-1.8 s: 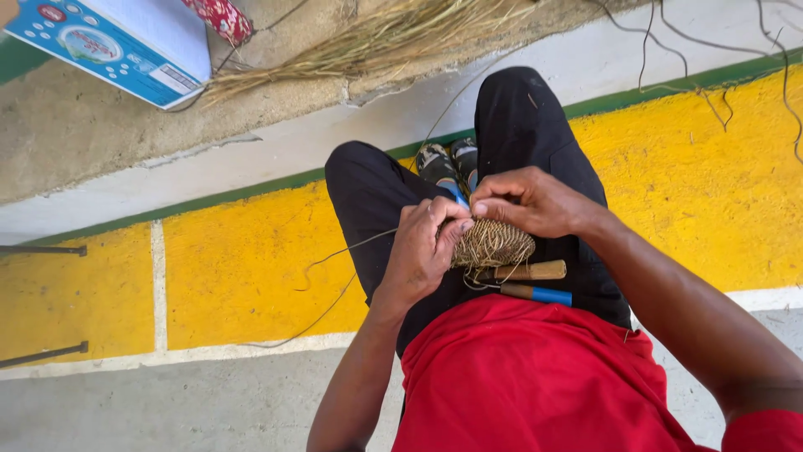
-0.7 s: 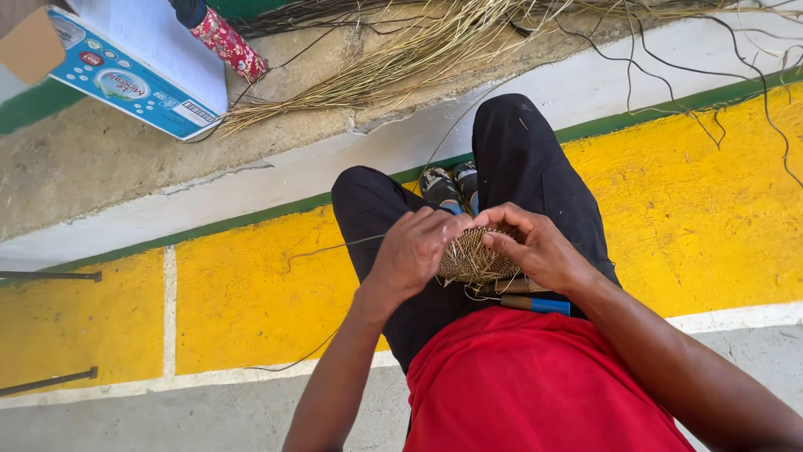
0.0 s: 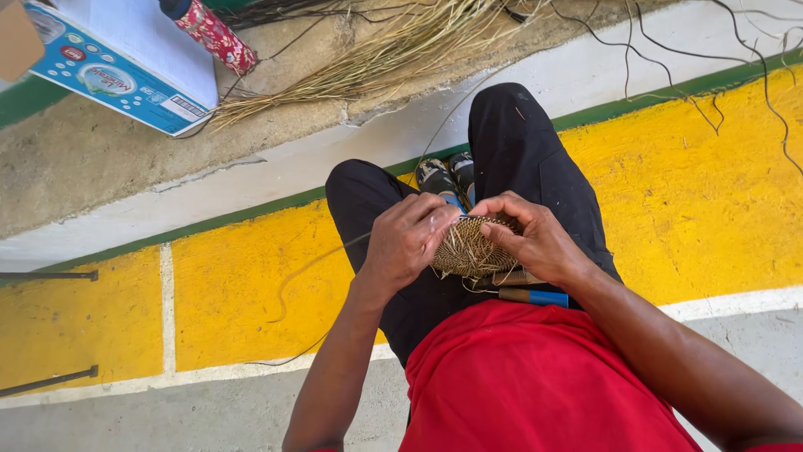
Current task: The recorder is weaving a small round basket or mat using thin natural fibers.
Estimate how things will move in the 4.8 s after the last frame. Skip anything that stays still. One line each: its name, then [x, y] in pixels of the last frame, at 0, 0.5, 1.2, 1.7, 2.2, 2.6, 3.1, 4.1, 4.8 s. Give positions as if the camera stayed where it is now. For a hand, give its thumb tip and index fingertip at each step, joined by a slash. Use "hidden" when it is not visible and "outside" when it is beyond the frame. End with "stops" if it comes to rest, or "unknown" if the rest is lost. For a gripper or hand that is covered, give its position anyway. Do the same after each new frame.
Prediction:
small round woven fiber mat: [473, 245] [477, 246] [467, 236] [466, 249] [467, 255] [478, 271] [483, 275] [477, 254] [467, 243]
awl with blue-wrapped handle: [532, 296] [532, 296] [515, 279] [504, 269] [509, 268] [517, 286] [532, 275] [520, 303] [520, 303]
left hand: [451, 226]/[454, 211] [455, 222]/[466, 207] [439, 209]/[445, 202] [450, 222]/[451, 217] [455, 235]/[458, 233] [472, 264]/[469, 253] [472, 270]/[473, 256] [461, 251]/[471, 234] [458, 241]/[462, 225]
right hand: [483, 229]/[475, 219] [481, 230]/[475, 216] [501, 289]/[495, 270] [498, 282]/[501, 261] [496, 275]/[497, 246] [500, 294]/[497, 261] [499, 290]/[492, 267] [487, 90]/[485, 86] [464, 96]/[464, 93]

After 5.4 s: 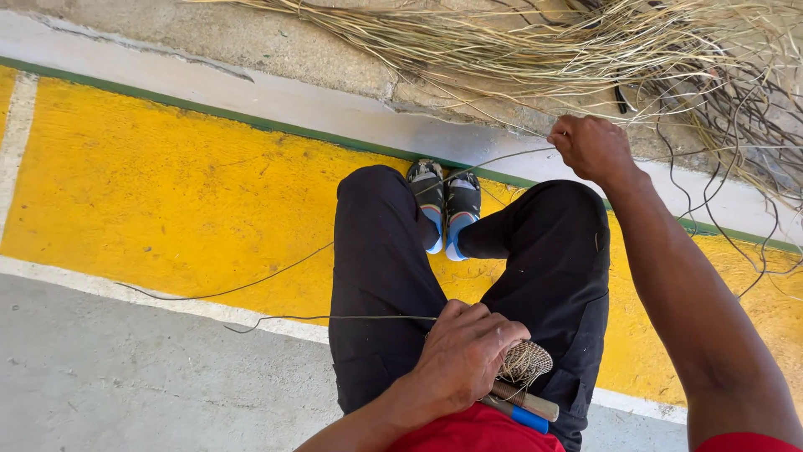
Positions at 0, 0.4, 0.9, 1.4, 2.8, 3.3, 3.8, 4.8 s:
small round woven fiber mat: [521, 362] [523, 364] [525, 364] [524, 365] [534, 380] [531, 398] [526, 413] [517, 404]
long pale fiber strand: hidden hidden hidden [561, 94] [786, 155] [540, 350] [624, 341] [636, 355]
left hand: [510, 349]/[525, 337] [509, 351]/[525, 337] [513, 352]/[525, 341] [511, 352]/[523, 340] [525, 359]/[539, 348] [534, 365]/[531, 358] [524, 381]/[523, 375] [509, 375]/[514, 369]
right hand: [550, 137]/[556, 138] [546, 135]/[553, 135] [559, 96]/[558, 98] [554, 96]/[548, 89] outside [563, 360]/[565, 343] [775, 333]/[779, 329] outside

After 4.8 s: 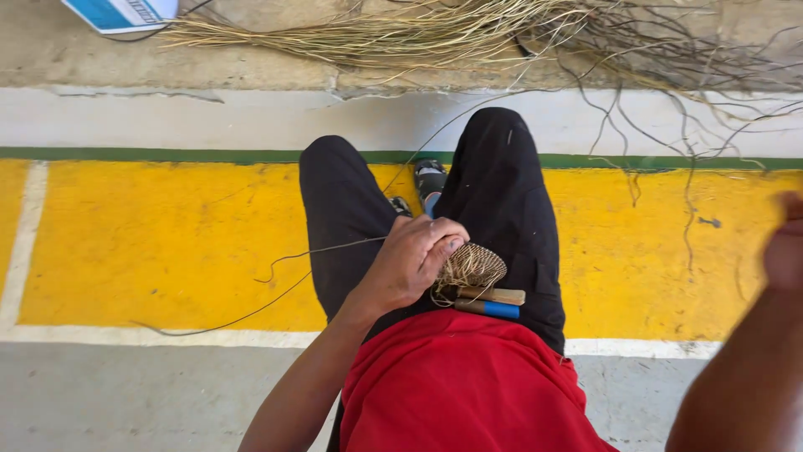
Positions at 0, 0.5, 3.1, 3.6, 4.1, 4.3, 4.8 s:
long pale fiber strand: [552, 201] [554, 198] [492, 373] [563, 333] [531, 186] [536, 186] [477, 155]
left hand: [458, 241]/[463, 240] [457, 233]/[456, 230] [461, 267]/[470, 259] [460, 244]/[476, 217] [473, 254]/[481, 240] [483, 250]/[478, 240] [470, 222]/[466, 212]
right hand: [800, 200]/[777, 197] [481, 255]/[485, 250] unknown

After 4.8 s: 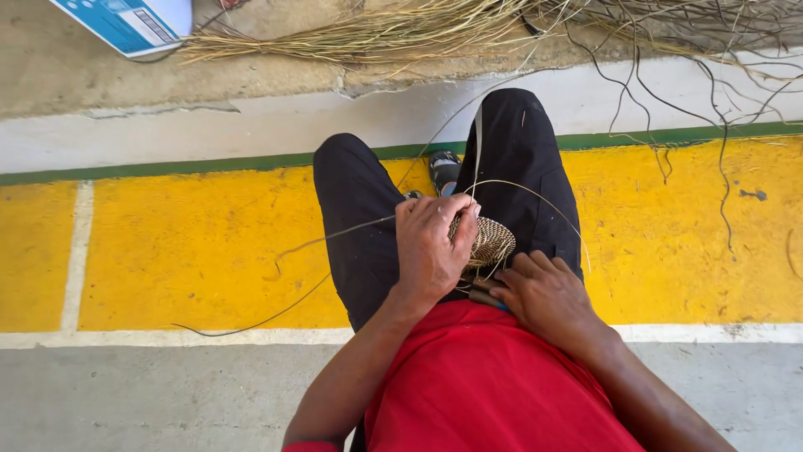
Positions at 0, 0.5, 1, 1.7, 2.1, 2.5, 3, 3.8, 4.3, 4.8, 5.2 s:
small round woven fiber mat: [483, 240] [481, 243] [480, 248] [490, 258] [492, 257] [489, 257] [470, 244] [481, 251] [486, 259] stops
knife with wooden handle: [487, 284] [536, 286] [552, 286] [522, 204] [546, 198] [677, 105] [494, 315] [522, 286] stops
long pale fiber strand: [478, 144] [480, 135] [487, 152] [521, 164] [552, 158] [555, 153] [471, 146] [585, 197] [520, 342] [534, 336] [527, 334]
left hand: [476, 212]/[471, 202] [466, 210]/[463, 199] [457, 211]/[458, 213] [478, 232]/[476, 228] [483, 228]/[479, 223] [481, 227]/[479, 225] [437, 220]/[442, 210] [468, 242]/[475, 236] [467, 245]/[472, 237] [477, 250]/[475, 241] [482, 256]/[480, 237]
right hand: [494, 292]/[503, 277] [525, 302]/[521, 277] [548, 305]/[547, 281] [486, 203]/[490, 200] [508, 190]/[510, 193] [639, 77]/[631, 90] [493, 327]/[486, 301] [478, 217]/[464, 216] [475, 165]/[464, 171] [704, 199]/[697, 194] [515, 240]/[519, 222]

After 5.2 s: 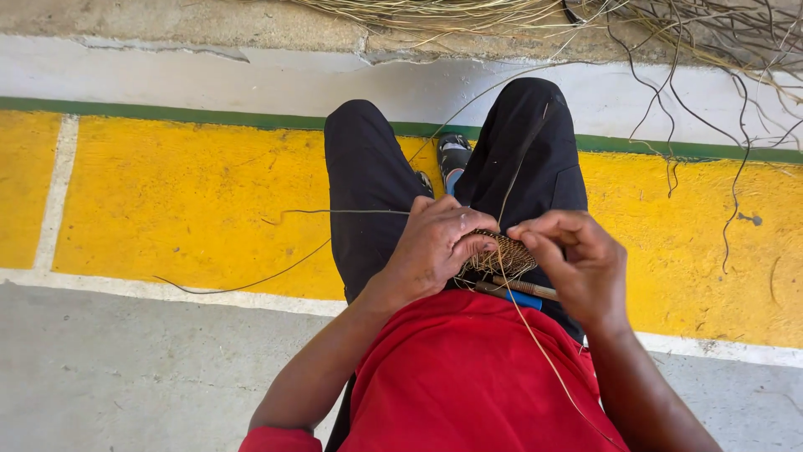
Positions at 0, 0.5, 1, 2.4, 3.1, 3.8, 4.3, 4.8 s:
small round woven fiber mat: [497, 252] [495, 251] [487, 258] [489, 258] [511, 251] [500, 251] [486, 240] [479, 242]
left hand: [496, 250]/[496, 230] [484, 249]/[501, 228] [482, 245]/[500, 222] [473, 246]/[500, 232] [490, 239]/[512, 230] [475, 227]/[486, 209] [460, 226]/[485, 210] [453, 230]/[486, 207]
right hand: [532, 237]/[540, 219] [498, 252]/[505, 245] [497, 250]/[507, 244] [487, 220]/[476, 212] [500, 153]/[523, 182] [581, 8]/[564, 41] [523, 238]/[537, 221] [501, 240]/[508, 230]

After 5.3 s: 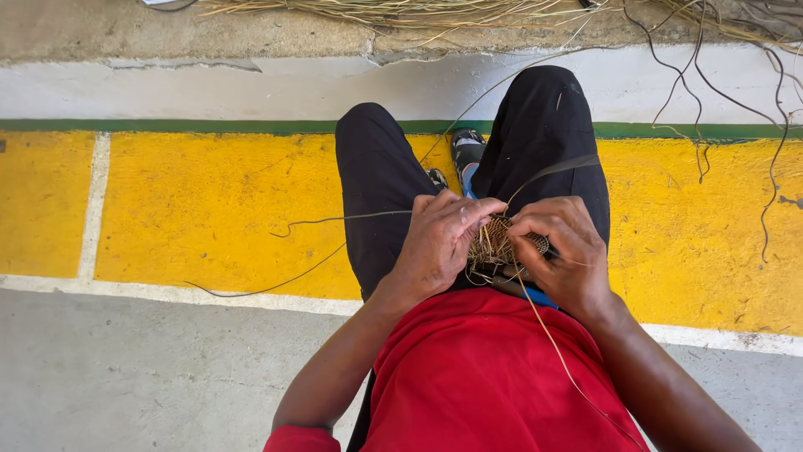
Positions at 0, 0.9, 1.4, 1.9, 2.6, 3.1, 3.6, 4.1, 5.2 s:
small round woven fiber mat: [494, 240] [494, 242] [495, 229] [492, 217] [493, 224] [494, 229] stops
awl with blue-wrapped handle: [529, 294] [529, 294] [529, 294] [509, 302] [518, 259] [512, 262] [516, 267] [512, 256] [523, 269]
long pale fiber strand: [550, 336] [545, 340] [545, 328] [520, 289] [545, 146] [542, 159] [541, 147] [541, 153] [558, 167]
left hand: [475, 224]/[502, 202] [483, 229]/[506, 206] [472, 208]/[469, 202] [476, 200]/[472, 192] [490, 228]/[480, 215] [490, 242]/[483, 229] [491, 235]/[479, 221] [495, 240]/[481, 220] [493, 234]/[487, 223]
right hand: [512, 236]/[516, 228] [508, 235]/[511, 229] [534, 248]/[553, 233] [504, 308]/[505, 268] [516, 267]/[510, 232] [517, 268]/[501, 235] [517, 271]/[503, 235] [508, 264]/[500, 236] [511, 273]/[509, 237]

